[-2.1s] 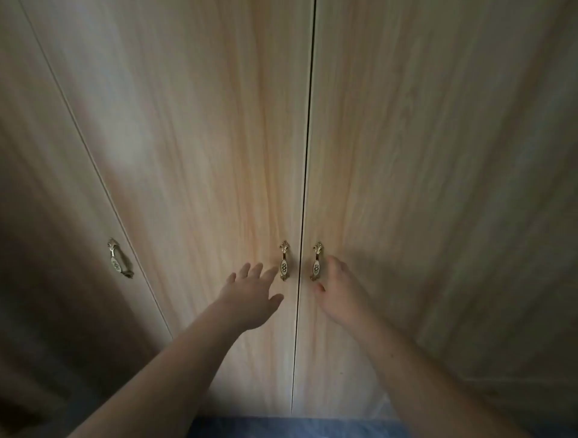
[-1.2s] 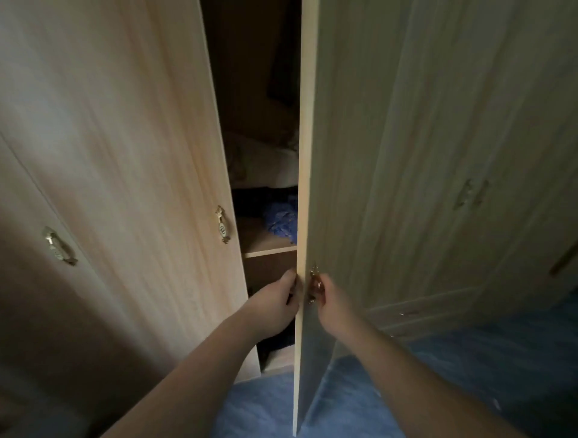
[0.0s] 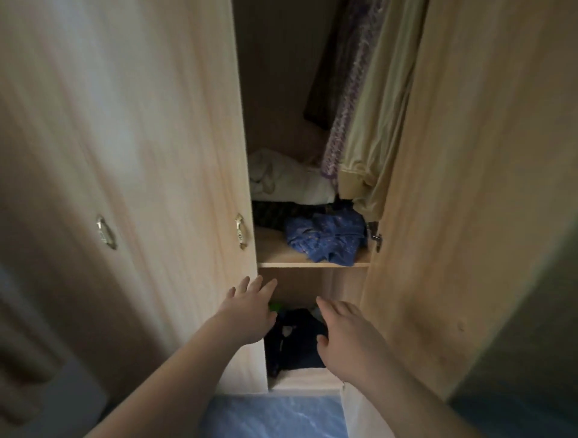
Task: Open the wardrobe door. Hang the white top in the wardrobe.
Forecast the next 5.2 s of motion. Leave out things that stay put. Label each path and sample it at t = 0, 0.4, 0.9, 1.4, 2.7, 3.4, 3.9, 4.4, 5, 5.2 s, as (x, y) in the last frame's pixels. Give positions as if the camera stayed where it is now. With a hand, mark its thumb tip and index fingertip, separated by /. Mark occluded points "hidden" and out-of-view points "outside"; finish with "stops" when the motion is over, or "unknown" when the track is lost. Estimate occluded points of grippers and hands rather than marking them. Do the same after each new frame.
wooden wardrobe door: (172, 199) (164, 171) (143, 177) outside hidden hidden hidden hidden hidden hidden
left hand: (275, 307)/(274, 274) (238, 237)/(236, 225) (222, 274)/(221, 249) (94, 341)/(89, 328) unknown
right hand: (316, 330)/(318, 291) (265, 258)/(271, 233) (214, 229)/(229, 200) (27, 334)/(54, 274) unknown

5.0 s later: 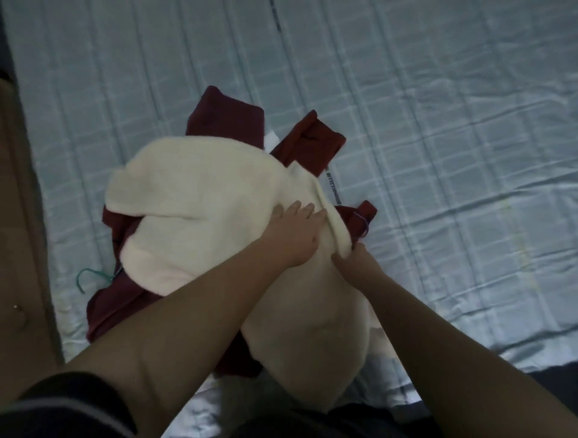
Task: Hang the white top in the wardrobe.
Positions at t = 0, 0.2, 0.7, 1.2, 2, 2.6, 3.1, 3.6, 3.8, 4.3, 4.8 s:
white top on a purple hanger: (271, 244) (271, 246) (287, 270) outside hidden hidden hidden hidden hidden hidden hidden
left hand: (314, 233)/(321, 206) (307, 245)/(313, 220) (312, 244)/(317, 195) (263, 356)/(254, 172) unknown
right hand: (332, 257)/(353, 247) (327, 263)/(344, 262) (338, 265)/(349, 253) outside unknown

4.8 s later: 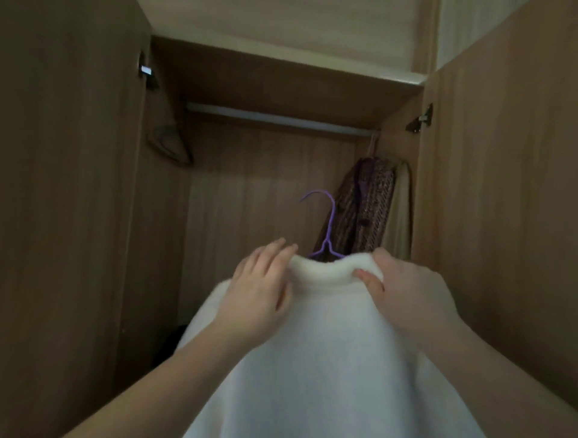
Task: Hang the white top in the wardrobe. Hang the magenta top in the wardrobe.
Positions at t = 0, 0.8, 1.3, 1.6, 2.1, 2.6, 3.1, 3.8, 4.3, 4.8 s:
white top on a purple hanger: (325, 357) (334, 213) (344, 196) (345, 198) (334, 207) (329, 232) hidden hidden hidden hidden
left hand: (284, 283)/(290, 248) (327, 200)/(331, 180) (346, 172)/(346, 157) (348, 177)/(347, 163) (335, 187)/(339, 170) (389, 260)/(399, 239) outside unknown
right hand: (360, 271)/(375, 268) (350, 174)/(360, 174) (358, 151)/(368, 151) (355, 157)/(366, 153) (357, 174)/(362, 157) (412, 271)/(423, 249) unknown

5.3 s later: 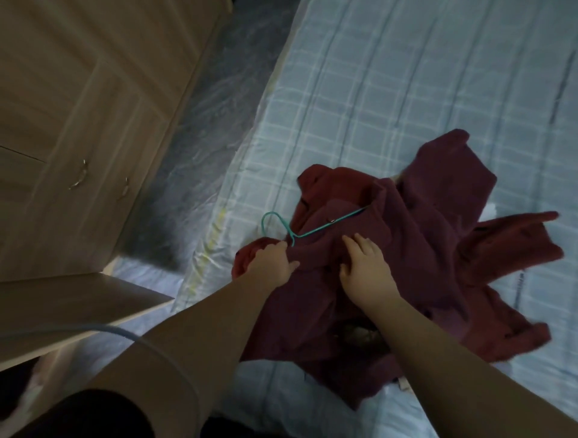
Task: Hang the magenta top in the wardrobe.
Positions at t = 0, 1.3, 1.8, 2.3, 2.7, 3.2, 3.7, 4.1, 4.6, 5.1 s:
magenta top on a teal hanger: (348, 275) outside outside (323, 385) (300, 393) outside hidden hidden hidden hidden
left hand: (299, 262)/(284, 247) outside outside outside outside unknown
right hand: (344, 265)/(347, 236) outside/(512, 433) outside/(436, 399) (309, 411)/(292, 380) (327, 396)/(322, 357) unknown

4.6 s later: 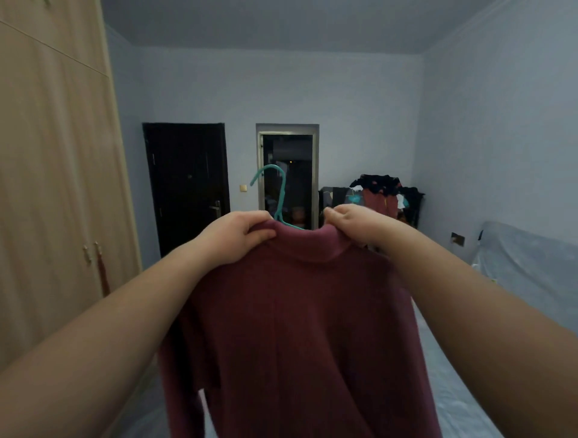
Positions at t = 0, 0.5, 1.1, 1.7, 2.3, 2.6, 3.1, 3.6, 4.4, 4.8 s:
magenta top on a teal hanger: (298, 334) (294, 340) (299, 356) outside hidden hidden hidden hidden hidden hidden
left hand: (276, 229)/(278, 230) (285, 235)/(285, 232) (235, 270)/(234, 269) (59, 364)/outside unknown
right hand: (322, 208)/(325, 226) (319, 251)/(327, 251) (318, 261)/(325, 258) (197, 312)/(190, 302) unknown

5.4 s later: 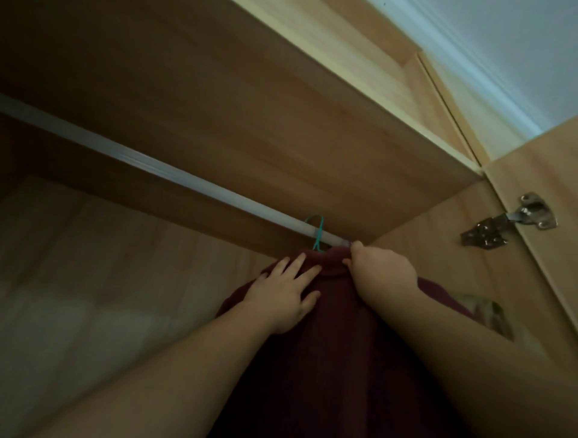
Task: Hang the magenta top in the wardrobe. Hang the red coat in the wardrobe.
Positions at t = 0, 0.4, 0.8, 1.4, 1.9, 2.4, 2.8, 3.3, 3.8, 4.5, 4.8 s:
magenta top on a teal hanger: (334, 352) (326, 395) outside outside hidden hidden hidden hidden hidden hidden hidden
left hand: (318, 291)/(320, 261) (310, 329)/(307, 290) outside/(422, 394) unknown
right hand: (343, 254)/(354, 256) (339, 298)/(352, 262) outside unknown

